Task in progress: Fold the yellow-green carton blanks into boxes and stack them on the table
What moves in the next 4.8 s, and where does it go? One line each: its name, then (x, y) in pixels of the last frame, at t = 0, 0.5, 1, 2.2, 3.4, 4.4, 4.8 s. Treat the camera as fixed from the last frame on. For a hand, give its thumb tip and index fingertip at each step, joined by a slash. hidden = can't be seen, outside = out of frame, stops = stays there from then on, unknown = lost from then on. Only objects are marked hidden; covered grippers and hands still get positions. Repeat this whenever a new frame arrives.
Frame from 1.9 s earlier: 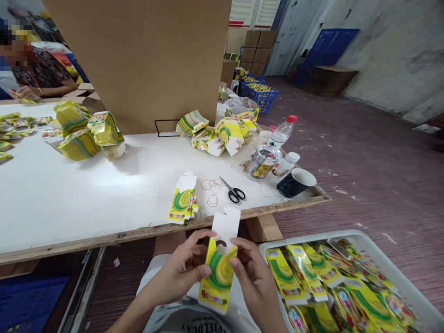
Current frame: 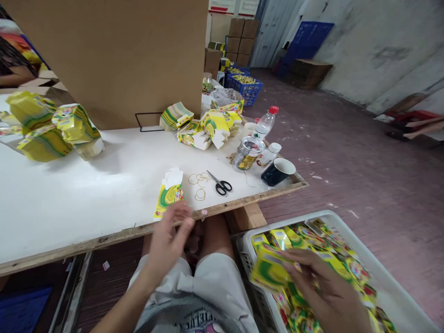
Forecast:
yellow-green carton: (272, 268) (234, 256) hidden hidden hidden hidden hidden
yellow-green carton: (167, 194) (167, 194) (167, 194) (215, 263) (221, 269) hidden hidden
yellow-green carton: hidden hidden hidden (177, 194) (177, 194) (173, 194) (208, 226)
left hand: (189, 216)/(189, 205) (232, 256)/(237, 251) (169, 200)/(152, 186) (221, 254)/(225, 250) (224, 267)/(224, 239) (164, 205)/(163, 205) (191, 241)/(190, 250)
right hand: (292, 265)/(286, 259) (239, 258)/(239, 256) (284, 271)/(280, 263) (231, 253)/(234, 236) (230, 253)/(226, 236) (235, 243)/(231, 247) (210, 245)/(215, 217)

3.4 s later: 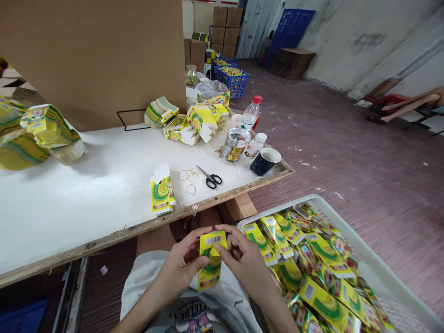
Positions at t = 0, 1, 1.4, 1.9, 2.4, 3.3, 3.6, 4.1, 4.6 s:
yellow-green carton: (161, 191) (159, 191) (190, 219) (191, 249) (199, 261) (203, 263) (271, 271) hidden hidden
yellow-green carton: hidden hidden (157, 193) (157, 193) (157, 193) (157, 193) (157, 193) (189, 224) (187, 255)
left hand: (213, 257)/(212, 230) (151, 203)/(151, 203) (178, 236)/(178, 245) (195, 247)/(206, 244) (199, 260)/(199, 236) (206, 255)/(203, 230) (177, 214)/(164, 196) (178, 241)/(180, 245) (193, 252)/(208, 242)
right hand: (218, 243)/(215, 228) (222, 233)/(219, 238) (197, 238)/(199, 210) (209, 241)/(215, 222) (212, 245)/(206, 240) (204, 239)/(206, 230) (263, 250)/(262, 243) (197, 238)/(200, 212) (200, 241)/(199, 232)

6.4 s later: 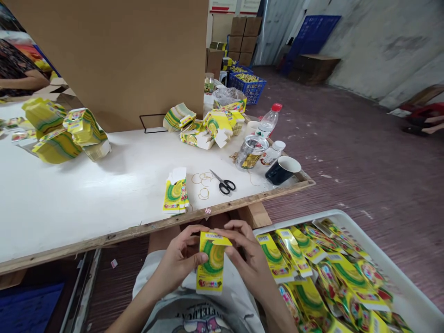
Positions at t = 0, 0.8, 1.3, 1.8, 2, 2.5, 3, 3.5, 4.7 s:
yellow-green carton: (212, 263) (287, 285) hidden hidden hidden hidden hidden hidden hidden
yellow-green carton: (174, 191) (174, 191) (195, 217) (207, 257) (206, 254) (211, 256) (211, 263) (210, 254) hidden
left hand: (212, 256)/(210, 233) (191, 218)/(182, 200) (183, 226)/(186, 219) (208, 262)/(223, 249) (207, 251)/(217, 245) (208, 256)/(207, 230) (210, 257)/(211, 235) (209, 252)/(212, 230) (176, 203)/(165, 189)
right hand: (228, 241)/(217, 235) (280, 263)/(278, 252) (219, 238)/(221, 214) (212, 245)/(215, 232) (216, 244)/(222, 227) (223, 246)/(221, 232) (230, 242)/(219, 236) (225, 244)/(219, 231) (307, 264)/(305, 259)

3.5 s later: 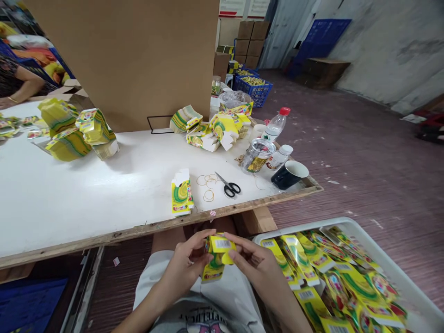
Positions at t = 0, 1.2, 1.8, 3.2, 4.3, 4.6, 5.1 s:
yellow-green carton: (180, 193) (180, 193) (228, 242) (225, 265) hidden hidden hidden
yellow-green carton: hidden hidden (181, 192) (181, 192) (180, 190) (211, 221) (216, 259)
left hand: (215, 255)/(218, 233) (182, 204)/(171, 189) (218, 262)/(226, 253) (219, 261)/(225, 242) (175, 199)/(171, 192) (194, 222)/(193, 223) (216, 251)/(228, 243)
right hand: (231, 248)/(224, 234) (316, 273)/(314, 267) (225, 247)/(225, 236) (238, 257)/(228, 242) (289, 258)/(281, 253) (230, 241)/(227, 222) (224, 246)/(227, 235)

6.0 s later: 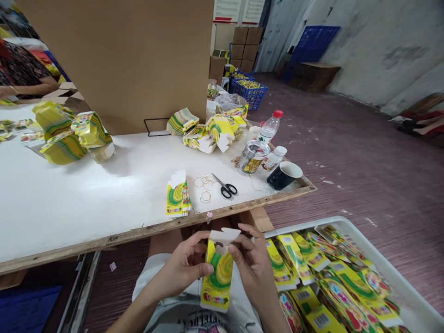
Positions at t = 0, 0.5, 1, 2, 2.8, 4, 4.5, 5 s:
yellow-green carton: (219, 272) (218, 262) (221, 262) hidden hidden hidden hidden hidden
yellow-green carton: (176, 195) (176, 195) (176, 195) (175, 192) (209, 231) (213, 265) (214, 259) (244, 264)
left hand: (218, 270)/(219, 236) (215, 256)/(217, 231) (219, 260)/(220, 239) (175, 200)/(167, 190) (203, 245)/(204, 245) (212, 256)/(213, 230) (213, 252)/(214, 231) (175, 206)/(163, 190)
right hand: (234, 243)/(227, 234) (223, 248)/(224, 233) (228, 241)/(223, 238) unknown

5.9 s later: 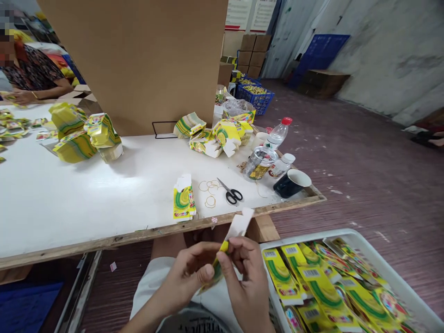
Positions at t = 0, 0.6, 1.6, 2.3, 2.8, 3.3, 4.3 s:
yellow-green carton: (223, 253) (219, 260) (221, 269) (227, 266) (229, 255) hidden hidden
yellow-green carton: (182, 199) (182, 199) (182, 199) (182, 199) (182, 199) (180, 198) (222, 262)
left hand: (217, 266)/(225, 258) (215, 249)/(212, 234) (219, 263)/(223, 238) (221, 263)/(225, 241) (223, 262)/(232, 255) (177, 205)/(171, 195) (221, 255)/(222, 246)
right hand: (222, 252)/(226, 241) (227, 251)/(228, 241) (228, 253)/(225, 240) (237, 252)/(235, 242) (231, 259)/(229, 258) unknown

